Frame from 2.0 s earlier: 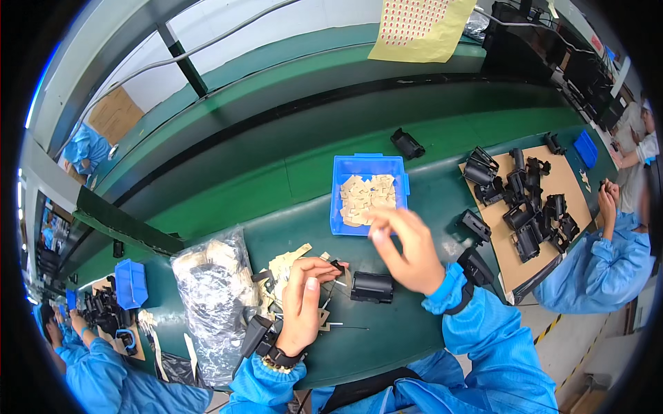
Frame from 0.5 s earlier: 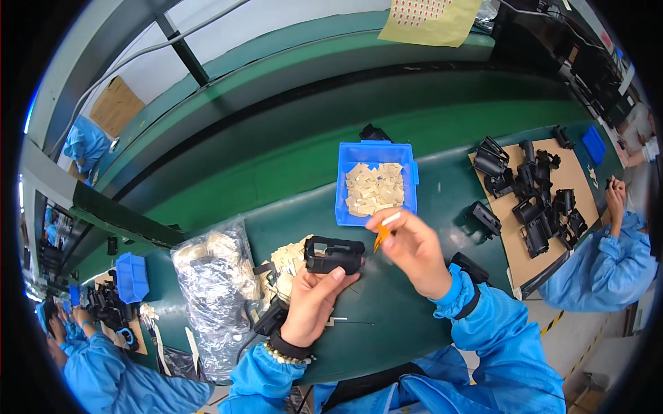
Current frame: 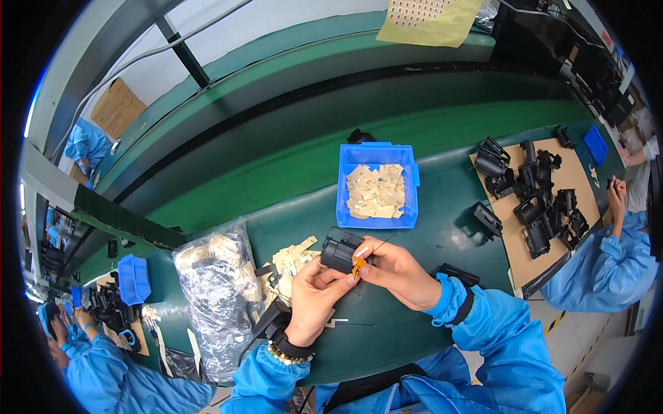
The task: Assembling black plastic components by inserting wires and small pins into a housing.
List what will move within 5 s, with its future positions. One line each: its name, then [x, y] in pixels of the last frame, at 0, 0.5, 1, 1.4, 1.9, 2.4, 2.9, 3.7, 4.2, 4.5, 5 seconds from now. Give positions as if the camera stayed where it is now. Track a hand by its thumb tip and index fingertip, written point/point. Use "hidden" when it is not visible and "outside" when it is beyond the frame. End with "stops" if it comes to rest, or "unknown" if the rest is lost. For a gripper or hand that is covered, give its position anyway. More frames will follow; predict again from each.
black plastic housing: [342, 252] [348, 261] [346, 264] stops
flex antenna strip with thin wire: [358, 266] [339, 260] [334, 264] [335, 270] [335, 271] [338, 269] [367, 254] [335, 271] stops
left hand: [354, 281]/[346, 254] [355, 286]/[337, 246] [360, 288]/[331, 249] [362, 294]/[332, 251] [362, 294]/[332, 253] [365, 293]/[334, 251] [365, 290]/[338, 250] [360, 293]/[329, 252] stops
right hand: [360, 269]/[353, 265] [359, 280]/[360, 274] [357, 286]/[369, 282] [358, 293]/[368, 288] [359, 294]/[369, 288] [365, 282]/[377, 279] [381, 255]/[385, 259] [357, 296]/[362, 288] [355, 299]/[359, 294] stops

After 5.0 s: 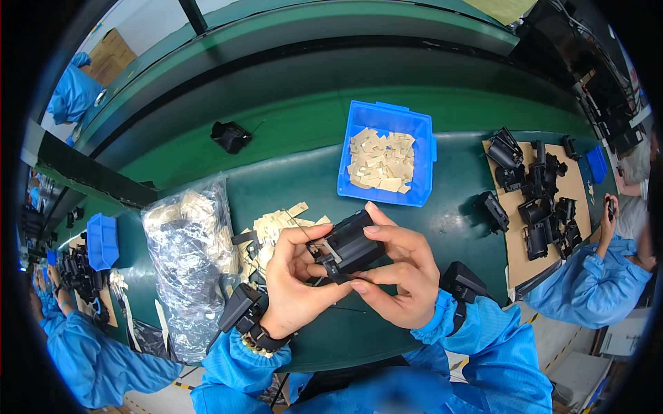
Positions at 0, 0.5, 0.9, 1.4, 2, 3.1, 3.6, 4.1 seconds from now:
left hand: [358, 280]/[324, 227] [358, 279]/[325, 226] [358, 279]/[325, 226] [358, 279]/[325, 227] [359, 279]/[326, 226] [347, 276]/[330, 220] [335, 270]/[329, 224] [332, 267]/[328, 232]

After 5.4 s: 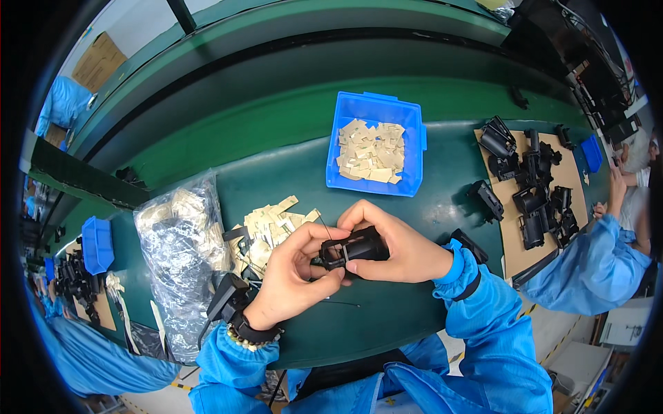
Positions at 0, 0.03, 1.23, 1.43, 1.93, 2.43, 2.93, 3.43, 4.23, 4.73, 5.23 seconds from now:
black plastic housing: [354, 248] [355, 248] [353, 254] [352, 246] [331, 221] [324, 212] [327, 222] [332, 224] [327, 219] [323, 216] [340, 216]
flex antenna strip with thin wire: [339, 255] [339, 255] [340, 260] [334, 253] [311, 227] [316, 230] [315, 247] [316, 253] [313, 247] [310, 241] [318, 220]
left hand: [342, 272]/[346, 233] [342, 272]/[346, 233] [340, 277]/[344, 243] [337, 271]/[339, 237] [330, 260]/[311, 207] [319, 243]/[300, 209] [321, 260]/[290, 234] [320, 267]/[288, 244] [317, 257]/[284, 233] [317, 253]/[287, 223] [315, 230]/[316, 192]
right hand: [351, 265]/[346, 234] [350, 266]/[346, 234] [350, 269]/[348, 243] [348, 266]/[341, 235] [353, 258]/[349, 242] [351, 233]/[344, 231] [335, 253]/[337, 243] [331, 263]/[329, 244] [338, 256]/[336, 237] [338, 252]/[341, 240] [403, 187]/[415, 175]

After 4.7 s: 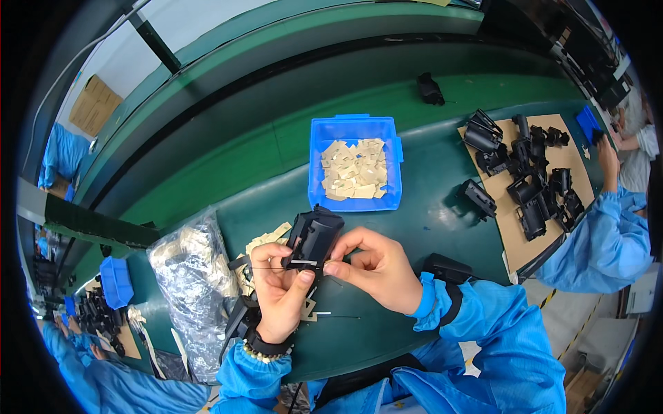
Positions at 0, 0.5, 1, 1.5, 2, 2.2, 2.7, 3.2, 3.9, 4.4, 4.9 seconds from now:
black plastic housing: [313, 239] [296, 250] [272, 253] [272, 262] [278, 260] [281, 260] [286, 260] [290, 259] [276, 272] [271, 276] [217, 167]
flex antenna strip with thin wire: [304, 263] [309, 243] [300, 248] [304, 255] [307, 257] [308, 257] [308, 258] [310, 255] [306, 257] [303, 262] [229, 165]
left hand: [311, 273]/[281, 249] [308, 252]/[306, 216] [307, 262]/[301, 219] [315, 269]/[308, 222] [316, 270]/[312, 227] [316, 272]/[312, 228] [315, 271]/[311, 228] [315, 266]/[314, 227] [308, 266]/[312, 228] [327, 280]/[315, 231] [255, 179]/[234, 149]
right hand: [330, 271]/[332, 258] [382, 203]/[390, 191] [331, 281]/[328, 261] [340, 262]/[346, 249] [342, 257]/[350, 249] [343, 258]/[350, 252] [342, 260]/[368, 237] [342, 243]/[352, 204] [342, 250]/[332, 217] [340, 258]/[332, 226] [359, 239]/[355, 204]

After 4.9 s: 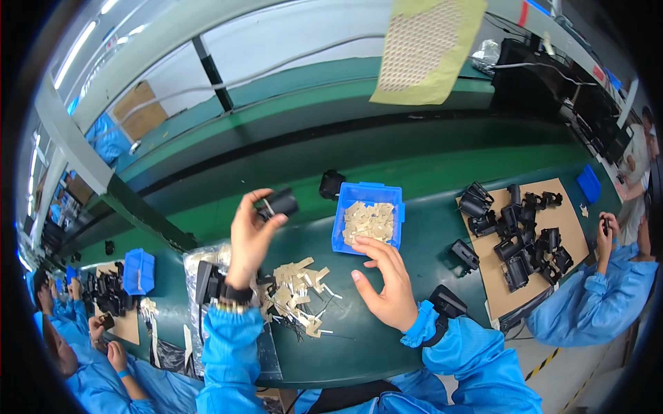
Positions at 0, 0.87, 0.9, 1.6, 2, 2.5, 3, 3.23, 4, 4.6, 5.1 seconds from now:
black plastic housing: [276, 205] [250, 220] [226, 223] stops
black plastic housing: [463, 256] [454, 266] [453, 267] [364, 287] [380, 290] hidden hidden hidden hidden hidden hidden
flex antenna strip with thin wire: [267, 207] hidden hidden [219, 220] hidden hidden hidden hidden hidden hidden hidden
left hand: [286, 221]/[273, 196] [264, 243]/[255, 208] [268, 247]/[260, 213] [312, 279]/[305, 263] [297, 271]/[288, 264] [286, 253]/[285, 253] [314, 278]/[309, 270] [326, 284]/[326, 274] [309, 271]/[306, 266] [320, 281]/[321, 275] [324, 286]/[326, 280]
right hand: [358, 273]/[358, 247] [450, 278]/[457, 252] [447, 279]/[454, 252] [367, 294]/[367, 286] [383, 302]/[393, 309] [349, 269]/[360, 271] [324, 276]/[327, 273] [342, 271]/[343, 270] [333, 282]/[339, 281] [336, 280]/[335, 271] [339, 285]/[341, 281]

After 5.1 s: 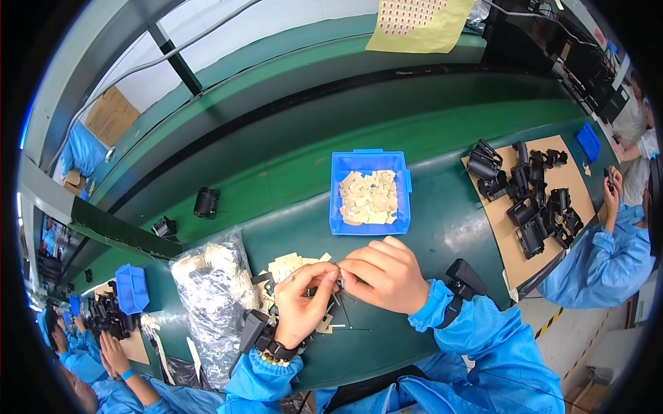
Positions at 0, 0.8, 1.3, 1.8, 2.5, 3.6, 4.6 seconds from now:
black plastic housing: hidden [388, 272] [389, 282] [357, 278] [359, 266] [344, 252] [345, 254]
flex antenna strip with thin wire: [338, 277] [336, 275] [328, 263] [302, 268] [344, 281] [327, 264] [328, 265]
left hand: [332, 274]/[333, 266] [324, 273]/[327, 265] [324, 264]/[326, 263] [297, 269]/[291, 273] [341, 288]/[333, 284] [335, 280]/[327, 253] [340, 284]/[330, 254]
right hand: [350, 272]/[352, 268] [397, 273]/[389, 253] [398, 296]/[382, 263] [365, 301]/[343, 260] [366, 287]/[344, 249] [351, 276]/[356, 269] [352, 273]/[360, 269]

